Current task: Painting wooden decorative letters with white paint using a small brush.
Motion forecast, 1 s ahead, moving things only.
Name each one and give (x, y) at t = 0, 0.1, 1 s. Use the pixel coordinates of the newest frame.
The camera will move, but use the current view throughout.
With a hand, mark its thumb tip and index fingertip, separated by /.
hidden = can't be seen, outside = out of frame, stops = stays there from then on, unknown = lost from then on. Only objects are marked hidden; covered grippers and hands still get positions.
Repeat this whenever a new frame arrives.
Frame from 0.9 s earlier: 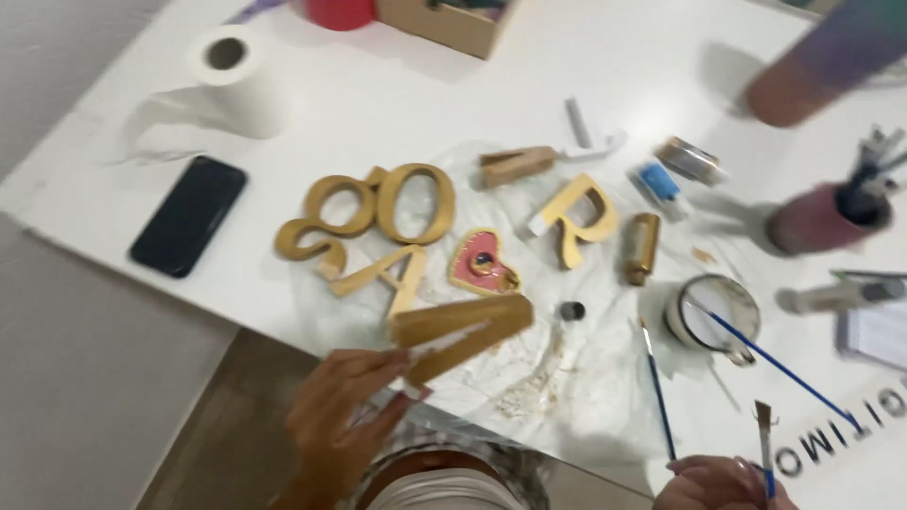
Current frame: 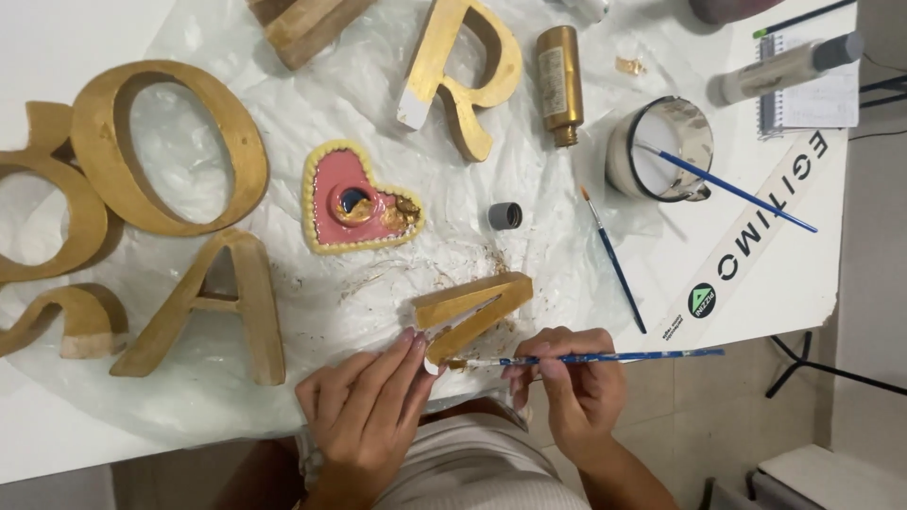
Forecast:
paint-stained blue flat paintbrush: (588, 358) (577, 359) (648, 341)
right hand: (548, 359)/(545, 355) (533, 362)/(531, 352) (590, 328)/(591, 325)

